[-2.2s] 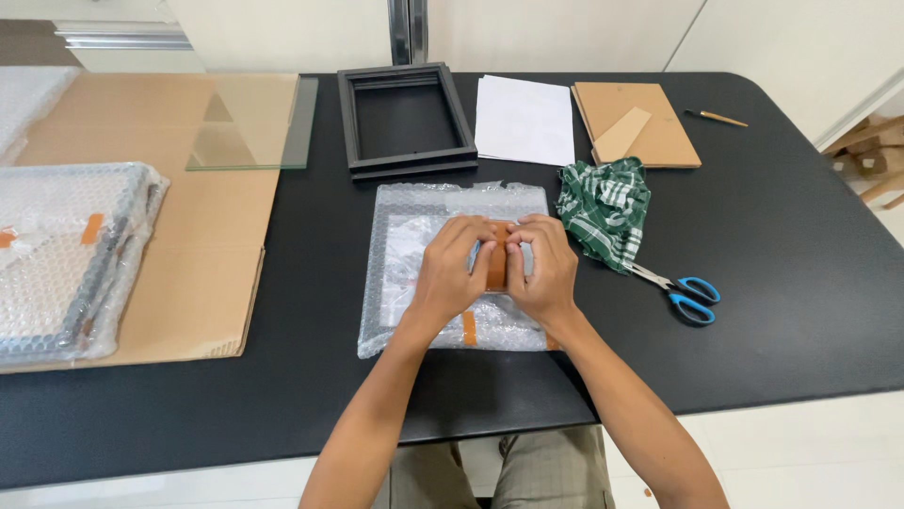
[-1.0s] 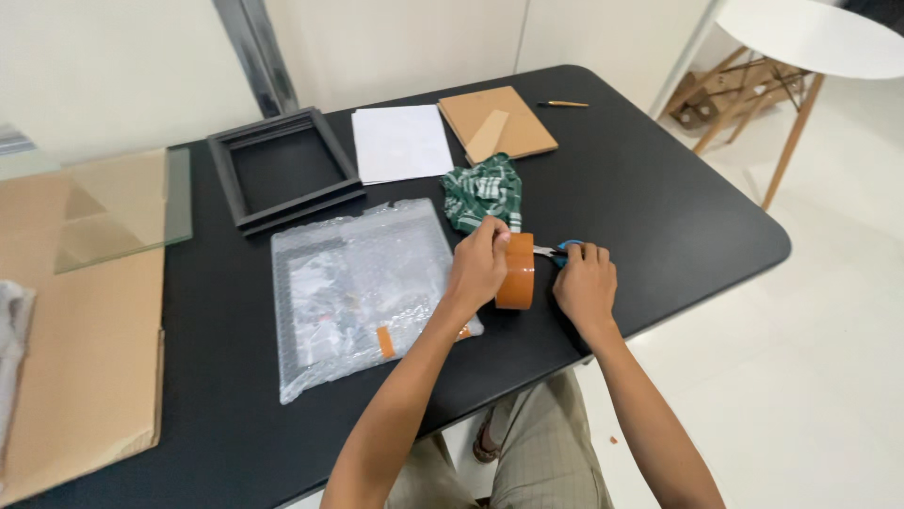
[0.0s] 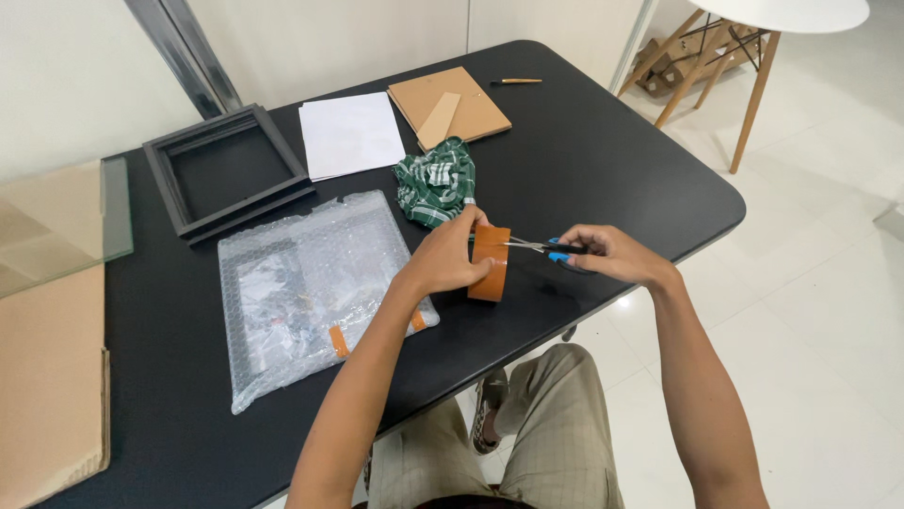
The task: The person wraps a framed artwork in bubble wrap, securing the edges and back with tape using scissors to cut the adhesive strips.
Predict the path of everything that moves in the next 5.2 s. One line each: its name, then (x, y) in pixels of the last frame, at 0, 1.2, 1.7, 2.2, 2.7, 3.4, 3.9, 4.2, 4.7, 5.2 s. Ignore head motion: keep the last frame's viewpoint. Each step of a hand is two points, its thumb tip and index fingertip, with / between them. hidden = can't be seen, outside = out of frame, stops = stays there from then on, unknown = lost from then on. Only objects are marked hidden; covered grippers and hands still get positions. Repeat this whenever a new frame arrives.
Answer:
orange tape roll: (489, 264) (494, 267) (491, 268) (487, 263) (518, 253) (506, 256) stops
short orange tape strip: hidden hidden (492, 229) (477, 225) (430, 233) (286, 342) (287, 354) (281, 358) stops
left hand: (493, 265)/(485, 232) (493, 272)/(486, 233) (491, 275)/(483, 230) (478, 263)/(467, 225) (422, 277)/(417, 237) (249, 422)/(227, 387) (228, 383)/(236, 368) (228, 383)/(227, 368) (225, 385)/(233, 380) (249, 386)/(227, 377)
right hand: (569, 260)/(556, 252) (558, 251)/(546, 248) (555, 251)/(562, 234) (488, 278)/(492, 262) (443, 248)/(445, 233) (270, 375)/(264, 356) (258, 361)/(265, 359) (253, 363)/(260, 363) (255, 365)/(258, 362) (257, 359)/(257, 347)

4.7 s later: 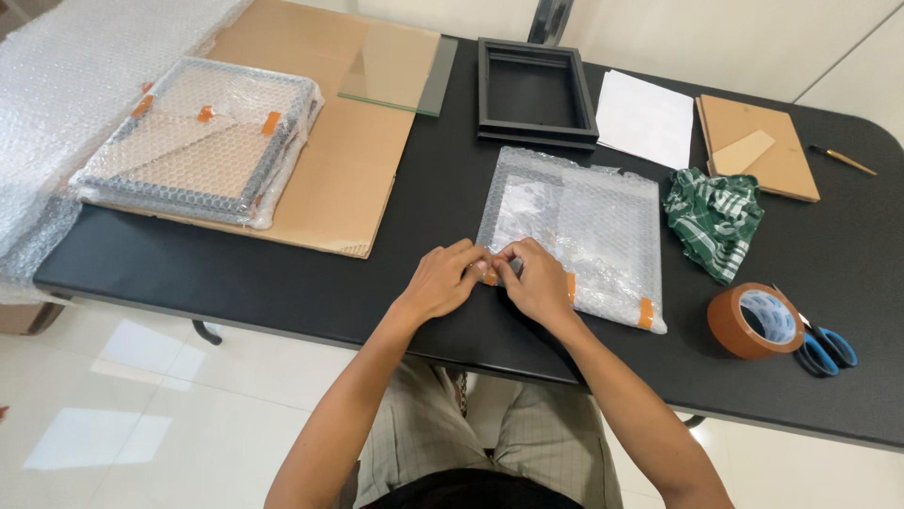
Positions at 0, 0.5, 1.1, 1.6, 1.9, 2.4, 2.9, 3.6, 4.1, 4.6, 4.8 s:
bubble-wrapped framed artwork: (575, 236) (575, 236) (575, 236) (571, 235) (579, 222) (568, 252) (579, 263) (573, 261) (584, 255) stops
short orange tape strip: (490, 276) (488, 273) (488, 271) (484, 274) (484, 271) (589, 354) (632, 341) (663, 231) (656, 211) stops
left hand: (483, 266)/(486, 266) (492, 278)/(480, 261) (493, 284)/(491, 267) (501, 210)/(483, 210) (496, 198)/(490, 189) (524, 301)/(512, 289) (568, 242)/(570, 232) (502, 233)/(500, 229) (535, 321)/(557, 284) (663, 319)/(661, 298) (695, 308)/(699, 286)
right hand: (498, 265)/(500, 265) (497, 261)/(502, 253) (566, 264)/(566, 265) (654, 249)/(656, 253) (662, 247)/(665, 243) (642, 194)/(638, 185) (614, 238)/(627, 229) (661, 287)/(639, 270) (624, 310)/(626, 286) (743, 317)/(751, 302) (736, 321)/(745, 313)

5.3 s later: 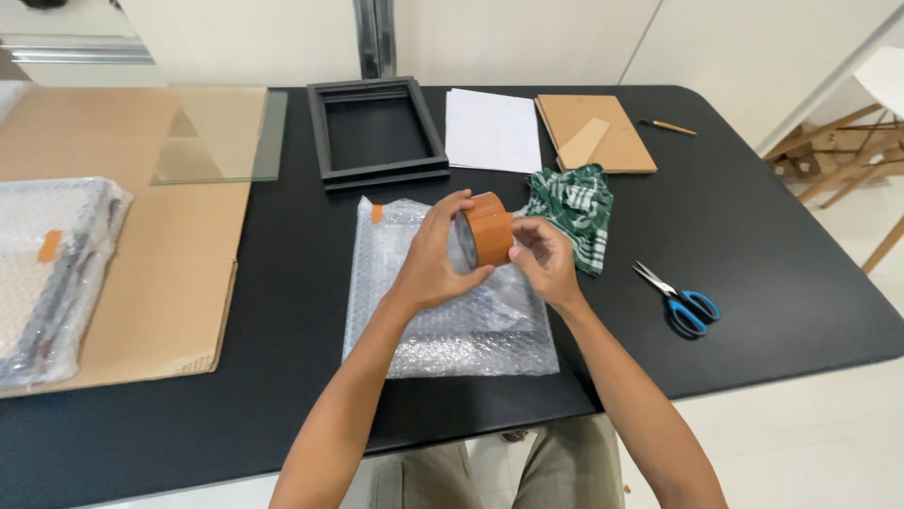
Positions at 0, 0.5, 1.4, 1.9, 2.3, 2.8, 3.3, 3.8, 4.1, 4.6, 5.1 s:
orange tape roll: (484, 230) (456, 233) (465, 251) (514, 261) (615, 298) (637, 307) (638, 311) stops
blue-handled scissors: (678, 301) (678, 301) (678, 301) (678, 301) (678, 301) (670, 298) (732, 318) (706, 318) stops
left hand: (495, 272)/(473, 203) (460, 272)/(458, 208) (458, 233)/(461, 238) (507, 230)/(505, 232) (626, 260)/(623, 265) (654, 269)/(652, 272) (662, 281)/(663, 279) stops
right hand: (503, 244)/(506, 220) (484, 233)/(476, 226) (477, 236)/(484, 239) (532, 229)/(540, 233) (655, 265)/(655, 268) (689, 321)/(698, 305) (762, 348)/(754, 324) (730, 342)/(720, 315) (731, 337)/(720, 316) stops

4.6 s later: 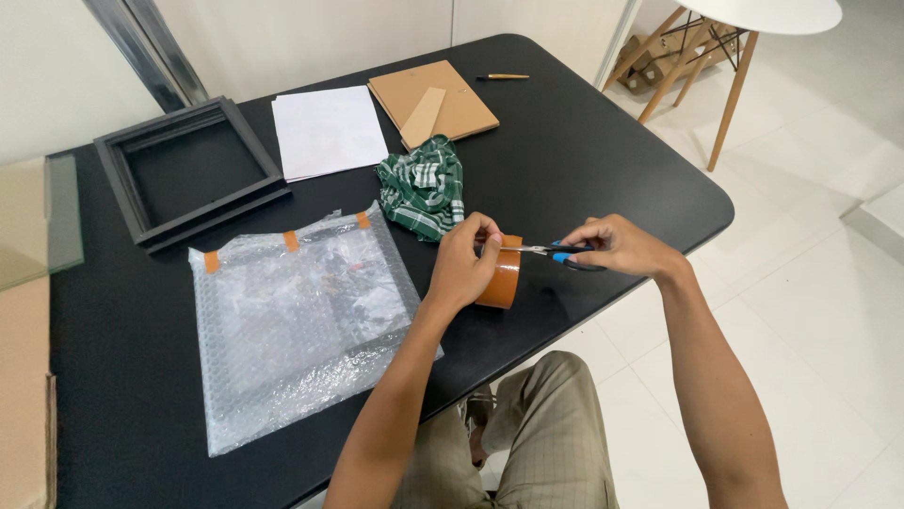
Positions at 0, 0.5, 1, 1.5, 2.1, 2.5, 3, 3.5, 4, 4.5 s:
blue-handled scissors: (554, 250) (557, 249) (567, 249) (564, 252) (553, 248) (542, 249) (541, 249) (544, 249) (575, 236) (553, 227)
left hand: (497, 237)/(499, 239) (497, 236)/(498, 238) (494, 254)/(497, 236) (491, 257)/(498, 236) (494, 258)/(497, 236) (494, 258)/(498, 235) (494, 260)/(496, 235) (495, 260)/(497, 236) (496, 258)/(493, 228) (495, 252)/(490, 224)
right hand: (568, 265)/(556, 256) (572, 261)/(558, 252) (576, 269)/(578, 249) (582, 270)/(568, 253) (573, 263)/(559, 246) (557, 262)/(548, 250) (557, 263)/(544, 252) (563, 262)/(552, 249) (582, 250)/(590, 236) (508, 229)/(513, 219)

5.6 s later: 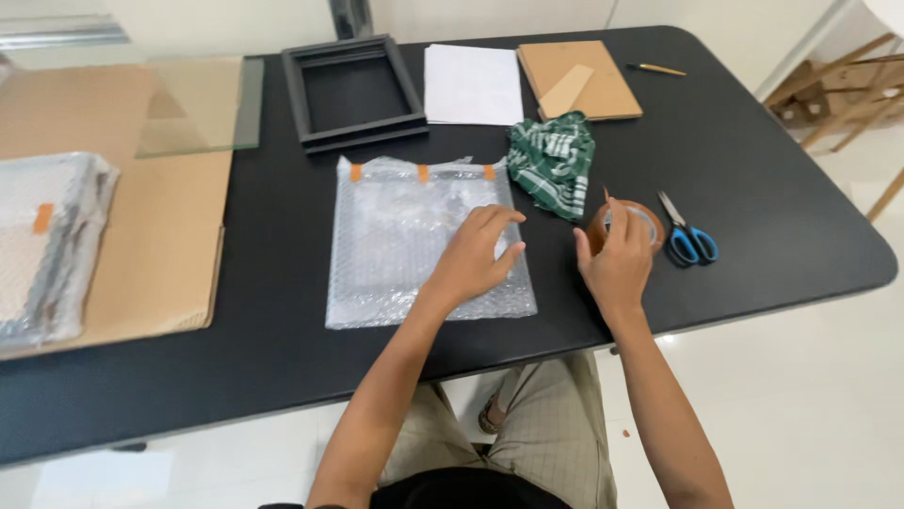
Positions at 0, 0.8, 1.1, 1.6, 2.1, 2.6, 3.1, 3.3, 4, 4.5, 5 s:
short orange tape strip: (607, 195) (422, 282) (420, 258) (431, 242) (426, 269) (428, 237) (431, 299) stops
left hand: (521, 246)/(524, 221) (418, 311)/(412, 312) (412, 303)/(405, 299) (429, 302)/(421, 298) (427, 298)/(425, 299) (428, 297)/(424, 299) (424, 294)/(426, 290) stops
right hand: (580, 229)/(612, 198) (442, 324)/(434, 287) (438, 304)/(430, 266) (438, 307)/(440, 248) (438, 312)/(438, 269) (435, 304)/(436, 247) (433, 295)/(445, 290) (435, 295)/(441, 287) (439, 277)/(442, 278) (434, 283)/(442, 291) (432, 269)/(438, 274)

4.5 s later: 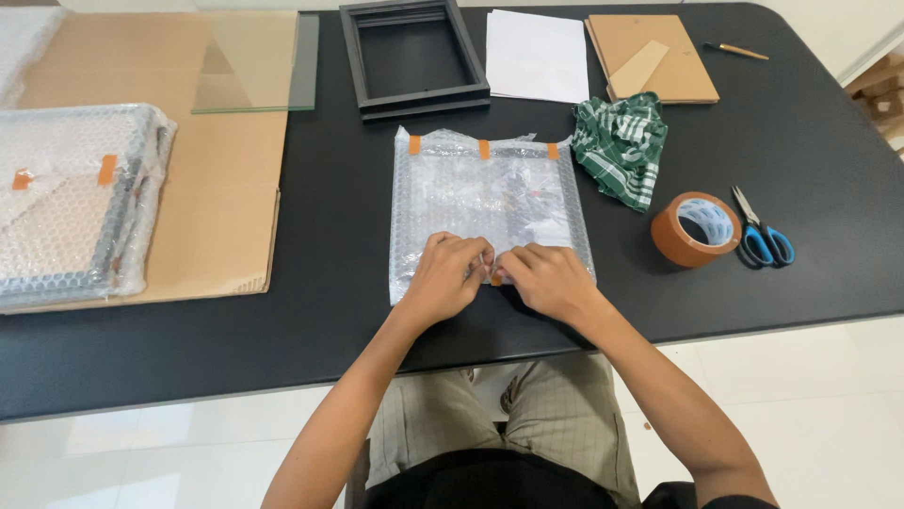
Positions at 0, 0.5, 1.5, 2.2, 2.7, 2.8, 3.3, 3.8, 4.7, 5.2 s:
orange tape roll: (695, 229) (695, 229) (695, 229) (695, 229) (697, 227) (697, 222) (697, 234) (694, 241) (681, 245) (690, 239)
left hand: (488, 271)/(487, 268) (492, 271)/(488, 269) (501, 282)/(493, 264) (567, 304)/(572, 263) (696, 259)/(679, 180) (719, 263)/(679, 171) (698, 279)/(701, 196) (677, 278)/(702, 205) (667, 282)/(693, 204) (703, 235)/(700, 234)
right hand: (505, 262)/(511, 271) (501, 247)/(507, 253) (514, 253)/(517, 257) (595, 279)/(591, 274) (705, 254)/(715, 245) (703, 257)/(707, 246) (705, 268)/(754, 225) (694, 278)/(765, 239) (713, 252)/(713, 246) (716, 240)/(717, 248)

